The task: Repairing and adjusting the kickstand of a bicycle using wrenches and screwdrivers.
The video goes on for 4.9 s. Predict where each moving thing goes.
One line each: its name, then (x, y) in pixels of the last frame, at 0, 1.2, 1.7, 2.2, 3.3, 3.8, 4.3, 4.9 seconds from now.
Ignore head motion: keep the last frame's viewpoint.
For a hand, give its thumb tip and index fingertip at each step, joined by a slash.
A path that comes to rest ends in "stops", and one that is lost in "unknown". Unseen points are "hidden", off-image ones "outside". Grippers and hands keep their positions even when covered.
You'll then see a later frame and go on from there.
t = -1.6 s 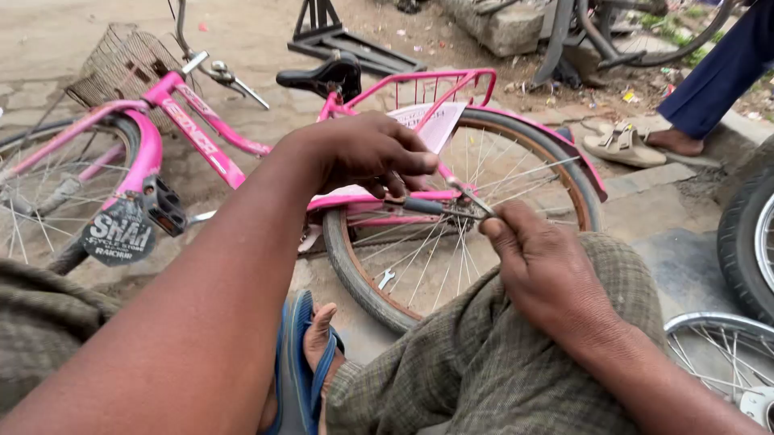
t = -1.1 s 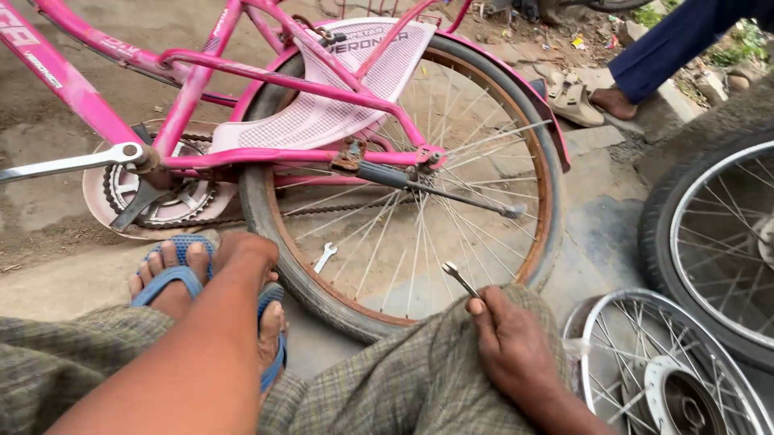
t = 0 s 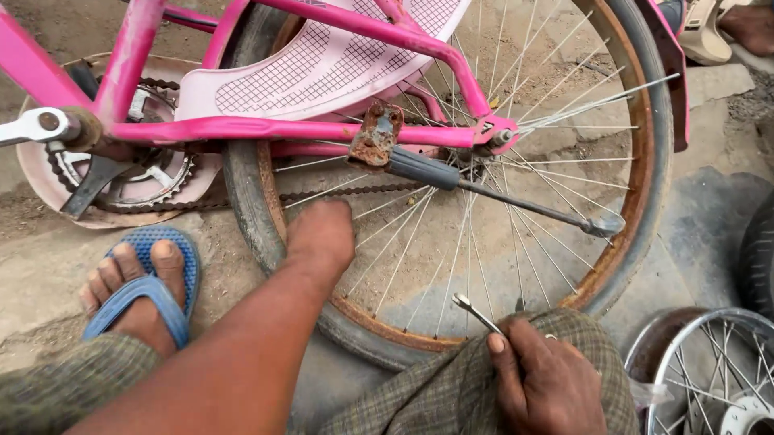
combination wrench with ring end: (486, 321) hidden (598, 281) (518, 220) (342, 127) (349, 118) (340, 116) (328, 115)
small open-ended wrench: hidden hidden (447, 188) (443, 196) (510, 175) hidden hidden (554, 292)
left hand: (335, 224)/(341, 220) (360, 212)/(364, 201) (531, 255)/(537, 240) (523, 147)/(507, 180) (355, 131)/(377, 139) (359, 133)/(389, 143) (351, 125)/(385, 135) (345, 116)/(340, 132)
right hand: (489, 334)/(505, 339) outside (628, 286)/(554, 303) (545, 303)/(512, 308) (516, 165)/(497, 164) unknown

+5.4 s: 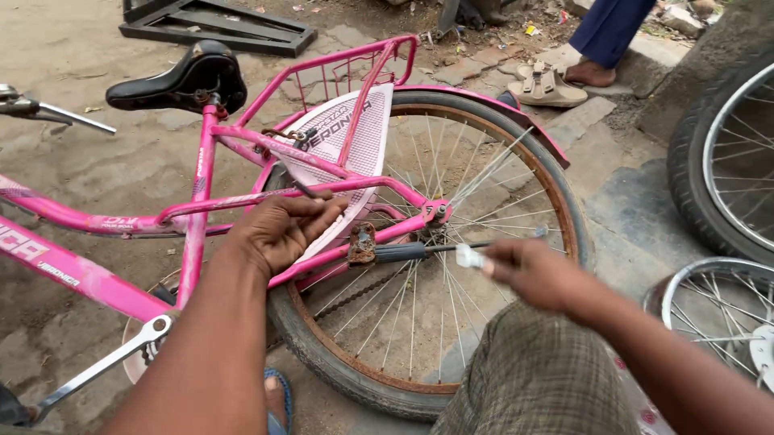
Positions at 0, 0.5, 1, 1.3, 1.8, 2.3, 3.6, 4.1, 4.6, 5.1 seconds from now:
combination wrench with ring end: (311, 193) (303, 173) (308, 217) (325, 212) (323, 216) (325, 216) (334, 220) (326, 220) (327, 223) (327, 215)
small open-ended wrench: (481, 261) (449, 297) (416, 332) (408, 307) (375, 232) (370, 219) (381, 210) (365, 213) (345, 216) (341, 211)
left hand: (317, 200)/(330, 196) (307, 155)/(327, 176) (311, 208)/(319, 215) (325, 204)/(339, 214) (327, 209)/(338, 217) (327, 206)/(343, 220) (338, 211)/(353, 222) (333, 212)/(347, 226) stops
right hand: (484, 270)/(479, 264) outside/(563, 11) (422, 336)/(413, 348) (406, 312)/(405, 312) (371, 234)/(381, 237) (368, 220)/(374, 218) (374, 190)/(380, 189) (368, 152)/(377, 172) (293, 168)/(324, 174) (313, 148)/(334, 172)

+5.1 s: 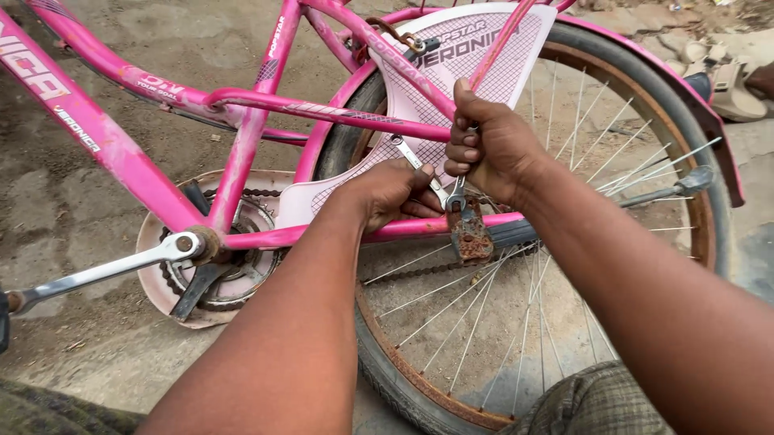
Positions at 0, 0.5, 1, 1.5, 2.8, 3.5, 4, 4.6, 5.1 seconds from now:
combination wrench with ring end: (422, 170) (416, 169) (412, 176) (416, 169) (419, 172) (416, 172) (416, 177) (413, 182) (413, 184)
small open-ended wrench: (461, 181) (448, 183) (442, 188) (456, 169) (499, 225) (489, 221) (486, 215) (487, 210) (480, 201)
left hand: (433, 167)/(438, 190) (433, 168)/(439, 192) (432, 186)/(437, 194) (430, 169)/(433, 181) (433, 168)/(440, 186) (431, 172)/(439, 192) (433, 180)/(439, 194) stops
right hand: (460, 80)/(475, 126) (417, 73)/(443, 115) (391, 99)/(430, 127) (437, 140)/(450, 152) (516, 231)/(516, 234) (497, 225)/(518, 252) (492, 215)/(511, 241) (554, 150)/(538, 176) (528, 116)/(527, 161)

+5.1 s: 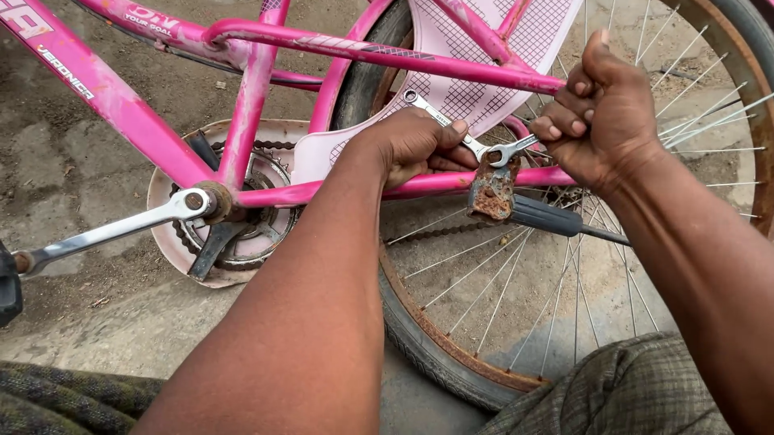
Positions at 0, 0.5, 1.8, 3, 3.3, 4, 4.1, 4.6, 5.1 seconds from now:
combination wrench with ring end: (446, 124) (435, 124) (420, 64) (494, 75) outside outside outside hidden (465, 71)
small open-ended wrench: (527, 141) (500, 123) (455, 68) outside outside hidden hidden hidden outside
kickstand with rusty bracket: (578, 226) (578, 226) (578, 226) (650, 190) outside outside hidden hidden outside
left hand: (465, 124)/(473, 143) (455, 125)/(462, 147) (432, 27)/(445, 28) (573, 80)/(526, 88) outside/(764, 107) outside outside unknown
right hand: (601, 28)/(594, 88) (497, 4)/(522, 49) outside outside outside outside outside outside outside

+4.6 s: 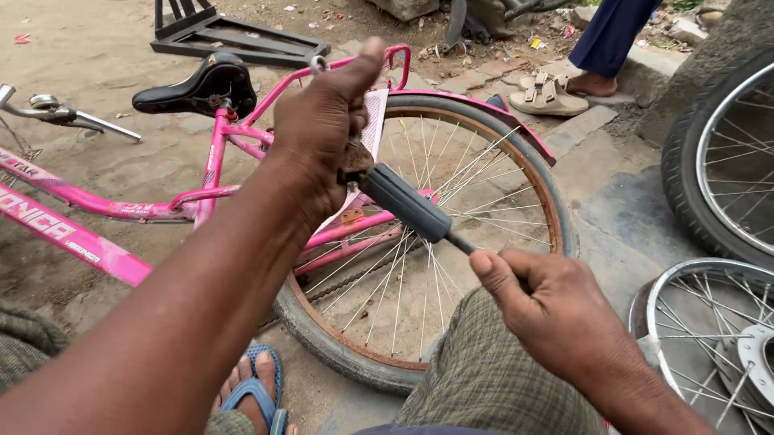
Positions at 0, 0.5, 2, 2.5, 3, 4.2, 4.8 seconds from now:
combination wrench with ring end: (329, 103) (227, 172) (319, 204) (318, 202) (310, 202) stops
small open-ended wrench: hidden (512, 396) (393, 350) (383, 354) (380, 357) (385, 361) (418, 384)
kickstand with rusty bracket: (444, 231) (415, 235) (342, 244) (336, 245) (334, 249) (338, 251) (345, 265)
left hand: (390, 55)/(363, 95) (232, 104)/(249, 133) (338, 215)/(326, 217) (338, 212)/(328, 217) (332, 217)/(334, 212) (326, 219)/(332, 208) (336, 217)/(329, 214)
right hand: (474, 261)/(504, 312) (456, 278)/(456, 318) (364, 248)/(347, 266) (353, 247)/(332, 268) (346, 255)/(324, 275) (351, 259)/(331, 279) (351, 288)/(343, 296)

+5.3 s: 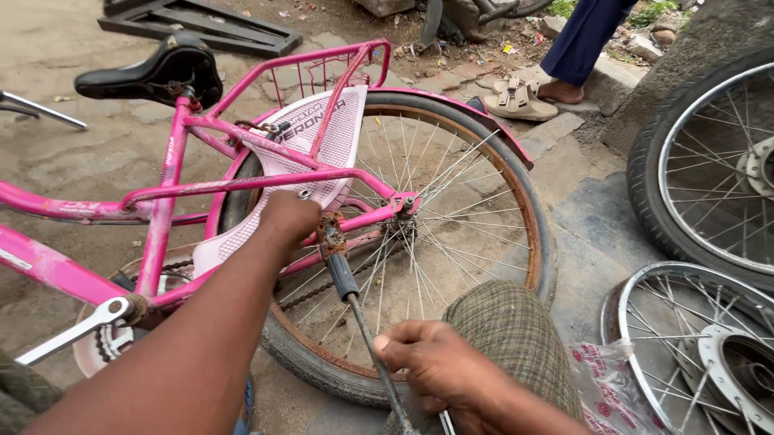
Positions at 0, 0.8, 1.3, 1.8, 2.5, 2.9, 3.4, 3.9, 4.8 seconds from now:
small open-ended wrench: (446, 422) outside outside hidden hidden hidden hidden hidden hidden
kickstand with rusty bracket: (352, 298) (406, 328) stops
clear plastic bag with pink print: (608, 387) (608, 387) (608, 387) (608, 387) (673, 385) (651, 403) outside outside hidden
left hand: (318, 211)/(314, 213) (404, 346)/(393, 298) (415, 348)/(395, 326) (413, 338)/(396, 321) (421, 336)/(402, 324) (657, 378)/(608, 320) (717, 373)/(724, 318) (729, 390)/(687, 348) outside
right hand: (375, 343)/(377, 354) (692, 362)/(683, 354) outside outside outside/(684, 422) outside outside/(747, 390) outside outside/(666, 427)

